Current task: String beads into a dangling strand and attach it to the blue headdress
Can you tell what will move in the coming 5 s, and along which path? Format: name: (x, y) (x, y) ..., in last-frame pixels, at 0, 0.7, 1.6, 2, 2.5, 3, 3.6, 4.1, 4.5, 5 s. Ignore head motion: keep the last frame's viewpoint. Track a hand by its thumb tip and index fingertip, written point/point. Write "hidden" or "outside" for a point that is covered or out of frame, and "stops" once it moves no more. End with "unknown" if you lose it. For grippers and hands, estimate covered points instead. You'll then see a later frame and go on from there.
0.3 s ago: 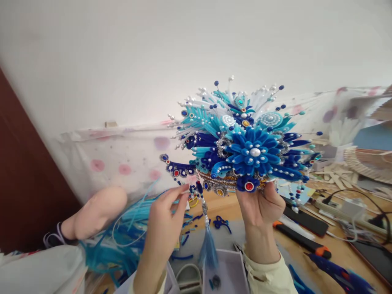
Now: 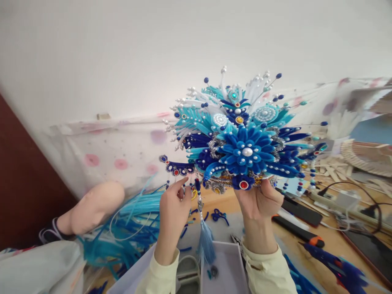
blue beaded headdress: (239, 140) (225, 144) (238, 140) (239, 141) (238, 143) (236, 144) (239, 141) (238, 144) (233, 143) (234, 142)
left hand: (189, 185)/(190, 179) (185, 181)/(190, 185) (194, 183)/(196, 182) (189, 202)/(189, 200) (195, 185)/(189, 176) (195, 194)/(194, 191) (196, 196)/(193, 188) (193, 184)/(190, 183) (194, 182)/(197, 184) (195, 183)/(193, 182)
right hand: (257, 173)/(260, 161) (243, 180)/(248, 169) (257, 174)/(267, 161) (255, 173)/(262, 162) (260, 177)/(264, 166) (259, 178)/(265, 162) (260, 178)/(265, 164) (257, 174)/(256, 163) (253, 176)/(251, 166) (255, 176)/(254, 164)

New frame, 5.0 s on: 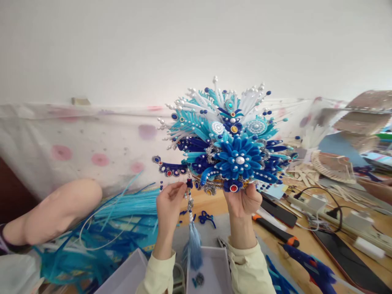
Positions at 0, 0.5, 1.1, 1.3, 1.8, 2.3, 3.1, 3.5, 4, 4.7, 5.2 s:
blue beaded headdress: (232, 145) (241, 144) (240, 144) (240, 145) (240, 148) (239, 147) (230, 148) (231, 147) (233, 148) (241, 147) (246, 146)
left hand: (186, 185)/(184, 184) (192, 190)/(189, 186) (193, 190)/(190, 187) (188, 202)/(183, 198) (187, 190)/(178, 178) (191, 198)/(187, 193) (170, 195)/(160, 186) (181, 201)/(174, 193) (187, 189)/(183, 184) (179, 184)/(183, 182) (183, 194)/(184, 193)
right hand: (252, 181)/(249, 168) (257, 179)/(257, 170) (259, 181)/(258, 169) (258, 181)/(256, 171) (255, 181)/(259, 173) (256, 181)/(258, 171) (248, 170)/(234, 163) (250, 170)/(237, 164) (256, 179)/(242, 166) (266, 190)/(262, 177) (271, 194)/(272, 181)

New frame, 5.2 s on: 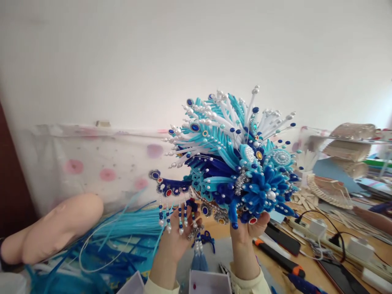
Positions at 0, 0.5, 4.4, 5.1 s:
blue beaded headdress: (241, 167) (235, 165) (205, 251) (208, 257)
left hand: (188, 208)/(188, 209) (201, 207)/(199, 206) outside/(180, 280) outside/(189, 288)
right hand: (264, 210)/(264, 198) (255, 204)/(254, 193) (234, 266)/(226, 265) (239, 284)/outside

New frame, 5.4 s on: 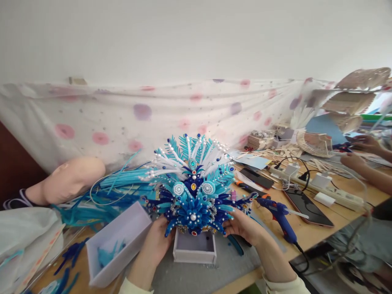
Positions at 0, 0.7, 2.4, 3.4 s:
blue beaded headdress: (194, 192) (191, 193) (194, 175) (188, 167)
left hand: (173, 218)/(172, 211) (167, 221)/(167, 210) (175, 188)/(174, 189) (171, 179)/(170, 175)
right hand: (218, 204)/(214, 213) (215, 203)/(219, 220) (221, 186)/(217, 174) (200, 222)/(197, 226)

